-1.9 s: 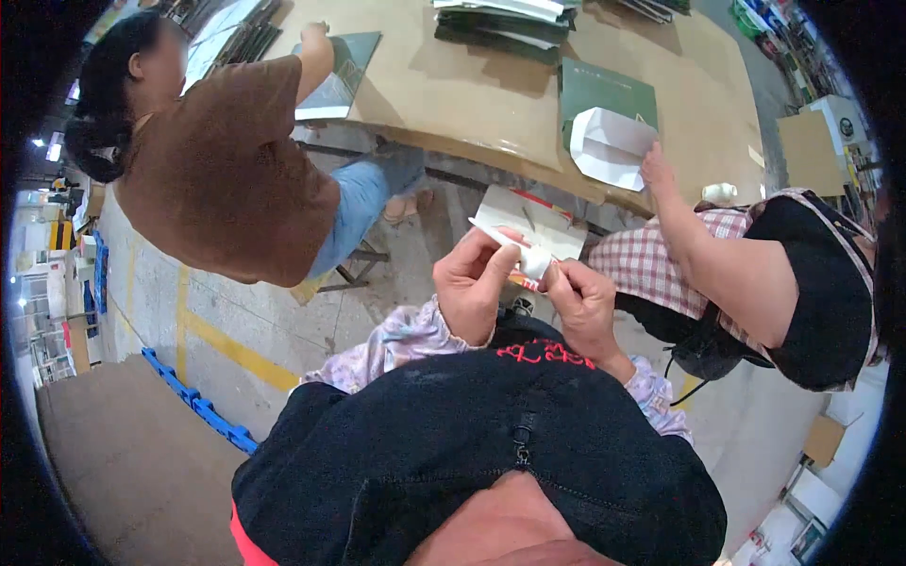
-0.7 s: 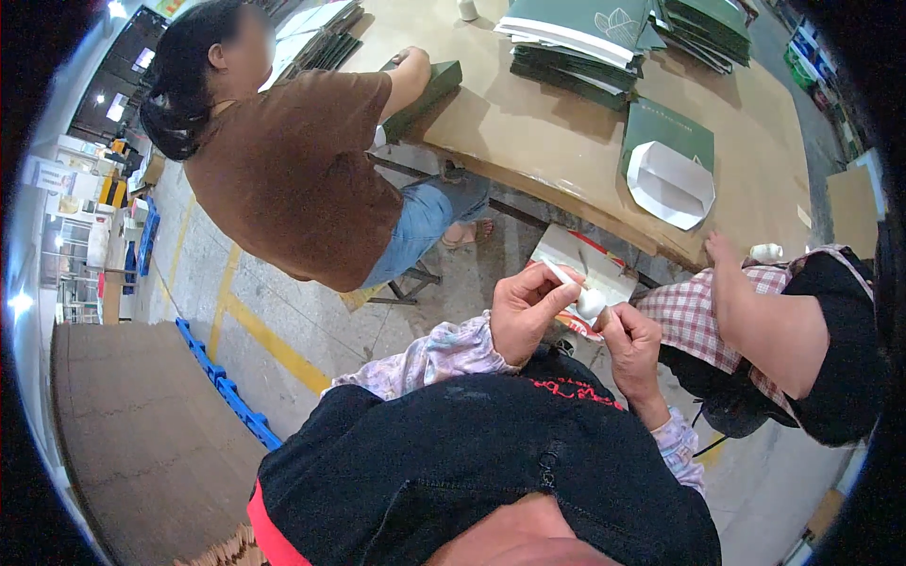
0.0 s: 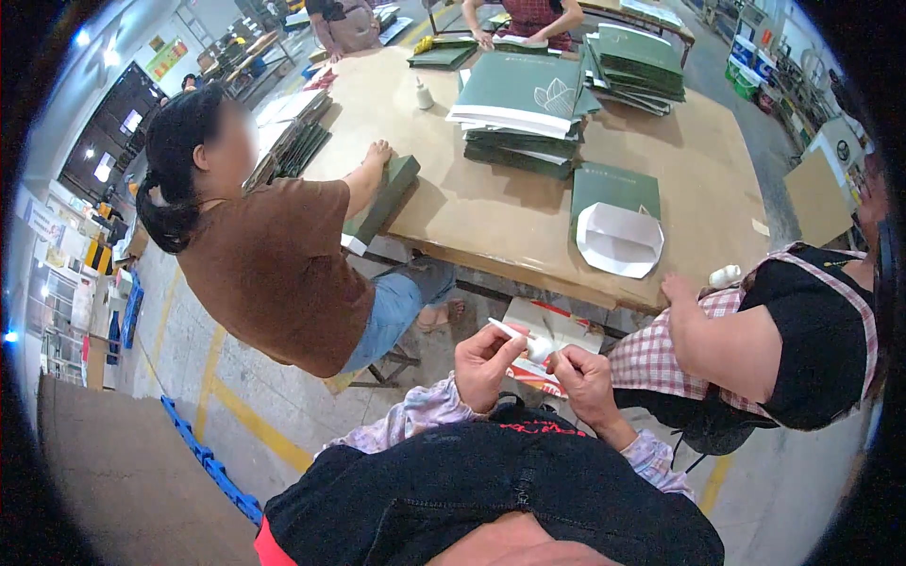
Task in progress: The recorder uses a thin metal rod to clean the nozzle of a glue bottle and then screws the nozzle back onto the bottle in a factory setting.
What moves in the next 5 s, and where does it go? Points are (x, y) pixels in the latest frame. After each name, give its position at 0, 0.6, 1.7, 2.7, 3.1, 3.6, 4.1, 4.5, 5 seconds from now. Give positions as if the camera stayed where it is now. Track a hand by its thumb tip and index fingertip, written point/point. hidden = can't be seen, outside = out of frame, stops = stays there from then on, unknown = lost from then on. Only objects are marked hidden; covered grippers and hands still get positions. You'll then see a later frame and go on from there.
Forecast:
white plastic glue nozzle cap: (531, 344) (532, 343) (530, 341) (535, 356) (519, 336) (510, 326) (508, 325) (502, 321) (519, 336)
left hand: (520, 340)/(524, 331) (522, 339)/(527, 329) (520, 339)/(525, 331) (528, 355)/(528, 346) (504, 331)/(512, 320) (494, 323)/(507, 316) (489, 320)/(501, 310) (483, 312)/(495, 307) (488, 322)/(500, 314)
right hand: (557, 358)/(552, 372) (555, 356)/(551, 370) (556, 352)/(556, 367) (541, 366)/(536, 371) (547, 348)/(538, 366) (537, 343)/(526, 361) (554, 350)/(545, 367) (556, 350)/(547, 367) (550, 353)/(541, 367)

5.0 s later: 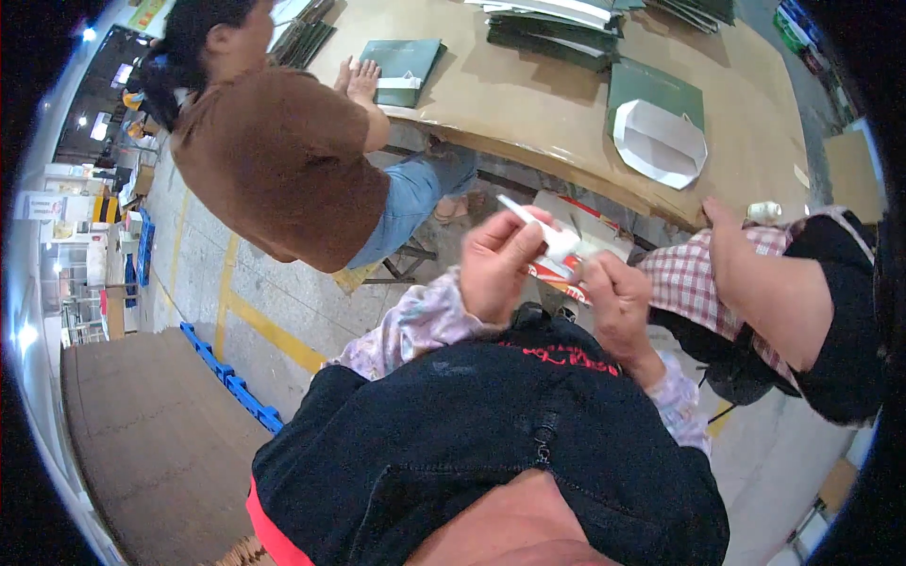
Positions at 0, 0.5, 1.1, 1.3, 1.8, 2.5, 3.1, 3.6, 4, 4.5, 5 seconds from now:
white plastic glue nozzle cap: (552, 238) (557, 244) (553, 243) (567, 250) (610, 269) (623, 243) (622, 249) (622, 242) (618, 241) stops
thin metal rod: (578, 259) hidden hidden hidden hidden (636, 258) (637, 265) (635, 258) stops
left hand: (516, 219)/(531, 209) (541, 234)/(550, 223) (533, 236)/(543, 228) (547, 243)/(557, 234) (595, 260)/(602, 251) (610, 235)/(615, 224) (608, 240)/(614, 231) (606, 231)/(613, 225) (603, 230)/(609, 223) (601, 238)/(608, 229) (598, 237)/(604, 228)
right hand: (589, 263)/(577, 278) (591, 264)/(576, 282) (583, 268)/(572, 287) (596, 276)/(585, 291) (633, 288)/(623, 304) (642, 264)/(630, 280) (646, 269)/(633, 285) (641, 263)/(629, 280) stops

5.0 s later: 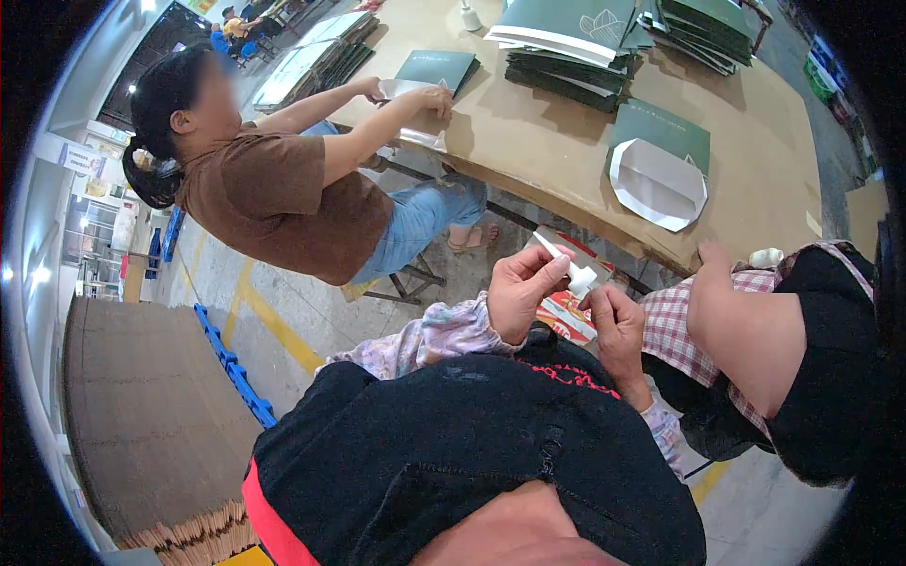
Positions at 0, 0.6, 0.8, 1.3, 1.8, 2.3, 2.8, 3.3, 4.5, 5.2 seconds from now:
white plastic glue nozzle cap: (575, 273) (571, 274) (570, 272) (562, 266) (566, 269) (554, 252) (531, 246) (520, 241) (485, 201) (490, 207)
thin metal rod: (590, 290) (586, 291) (585, 290) (578, 288) (575, 282) (571, 277) hidden hidden (512, 211) (507, 221)
left hand: (557, 262)/(568, 255) (553, 260)/(565, 256) (555, 260)/(564, 256) (547, 254)/(557, 250) (552, 259)/(560, 253) (539, 243)/(549, 237) (519, 237)/(528, 233) (513, 237)/(519, 229) (468, 196)/(482, 195) (472, 196)/(486, 194)
right hand: (594, 294)/(584, 310) (591, 292)/(581, 310) (591, 292)/(581, 307) (587, 295)/(574, 299) (581, 287)/(576, 293) (576, 286)/(570, 295) (547, 262)/(540, 279) (527, 253)/(519, 259) (531, 220)/(515, 232) (517, 243)/(505, 226)

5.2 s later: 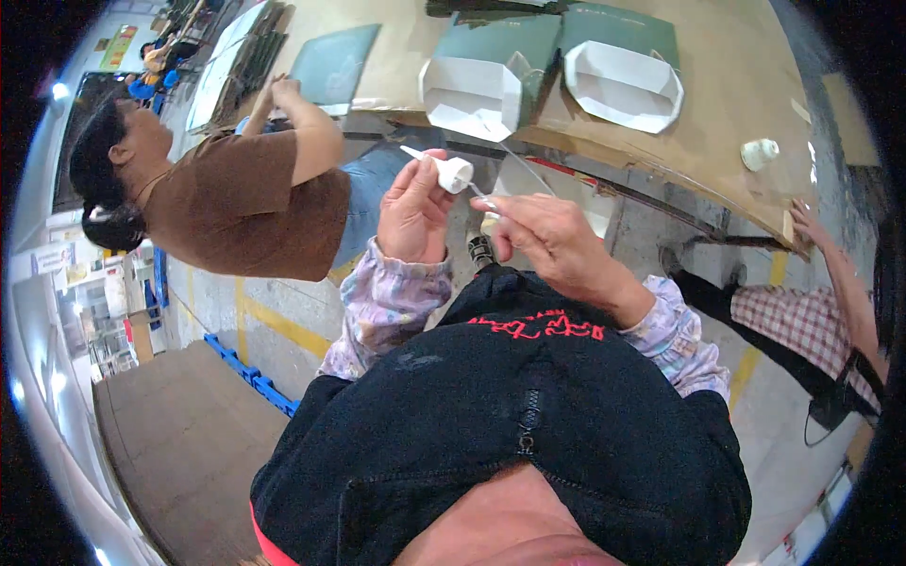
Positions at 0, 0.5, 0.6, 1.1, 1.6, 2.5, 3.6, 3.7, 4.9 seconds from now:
white plastic glue nozzle cap: (449, 171) (501, 190) (496, 184) (520, 211) (503, 213) (537, 247) (466, 210) (460, 215) (110, 500)
thin metal rod: (480, 194) (530, 212) (530, 200) (538, 215) (546, 229) hidden (644, 247) (642, 247) (588, 288)
left hand: (417, 164)/(437, 153) (473, 181)/(493, 173) (471, 180)/(489, 169) (505, 208)/(510, 188) (485, 211)/(493, 199) (529, 247)/(534, 234) (434, 213)/(458, 200) (426, 217)/(451, 205) (90, 463)/(89, 499)
right hand: (505, 224)/(478, 202) (541, 230)/(525, 228) (554, 229)/(537, 233) (552, 234)/(527, 234) (559, 239)/(542, 248) (547, 246)/(538, 264) (666, 274)/(652, 283) (664, 278)/(650, 287) (606, 322)/(595, 325)

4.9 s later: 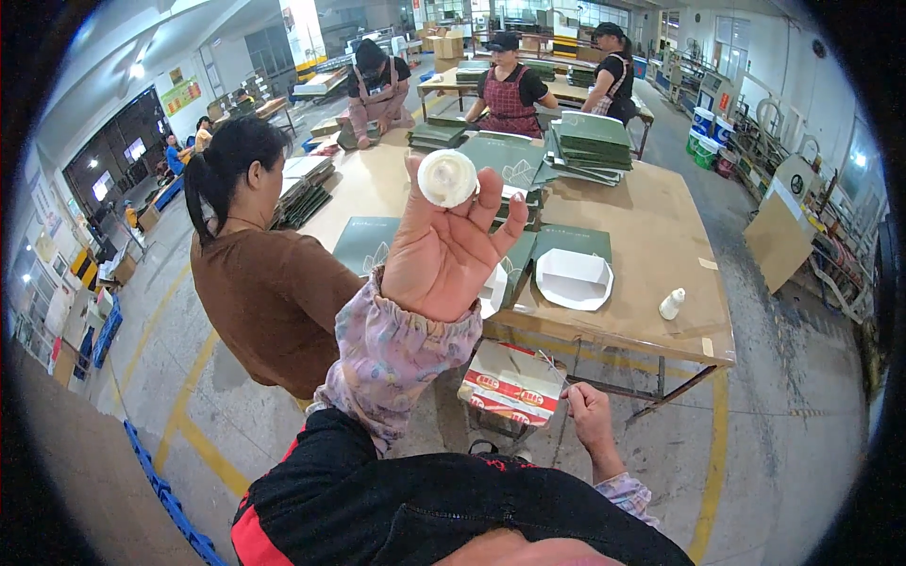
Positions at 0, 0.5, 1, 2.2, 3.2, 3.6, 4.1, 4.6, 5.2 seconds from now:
white plastic glue nozzle cap: (447, 177) (533, 308) (523, 335) (520, 320) (517, 334) (504, 331) (487, 324) (448, 310) (436, 308)
thin metal rod: (558, 369) (643, 279) (564, 275) (532, 289) (523, 311) (510, 305) (500, 307) (501, 314) (482, 311)
left hand: (408, 172)/(442, 163) (542, 294)/(536, 301) (535, 328)/(531, 327) (513, 330)/(514, 321) (499, 341)/(508, 331) (485, 338)/(489, 335) (475, 333)/(478, 325) (446, 309)/(452, 298) (429, 309)/(434, 296)
right hand: (573, 390)/(565, 400) (628, 319)/(622, 314) (565, 311)/(556, 302) (544, 322)/(550, 321) (542, 336)/(545, 334) (526, 329)/(532, 325) (513, 335)/(520, 330) (531, 327)/(530, 322) (520, 318)/(531, 319)

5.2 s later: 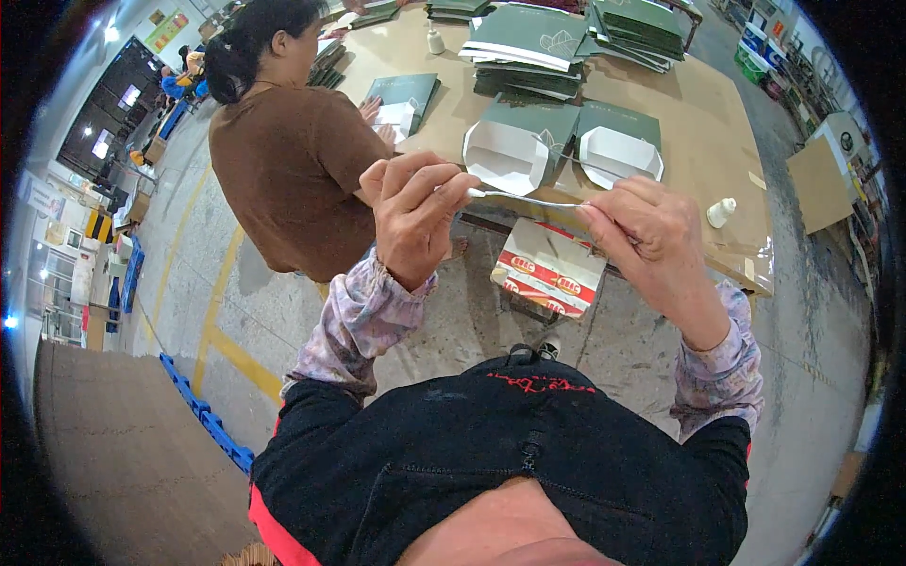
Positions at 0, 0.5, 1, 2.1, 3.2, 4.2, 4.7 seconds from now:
white plastic glue nozzle cap: (473, 192) (470, 188) (519, 249) (513, 223) (523, 239) (519, 244) (529, 251)
thin metal rod: (538, 201) (534, 200) (598, 140) (546, 233) (584, 230) (562, 241) (552, 249)
left hand: (464, 194)/(471, 178) (463, 193)/(467, 178) (518, 235)/(534, 249) (492, 204)/(519, 199) (519, 242)/(536, 240) (505, 249)/(517, 236) (510, 259)/(519, 248)
right hand: (590, 216)/(602, 218) (586, 215)/(596, 216) (614, 181)/(590, 197) (564, 263)/(555, 228) (637, 256)/(626, 245) (615, 266)/(591, 234) (580, 265)/(574, 246)

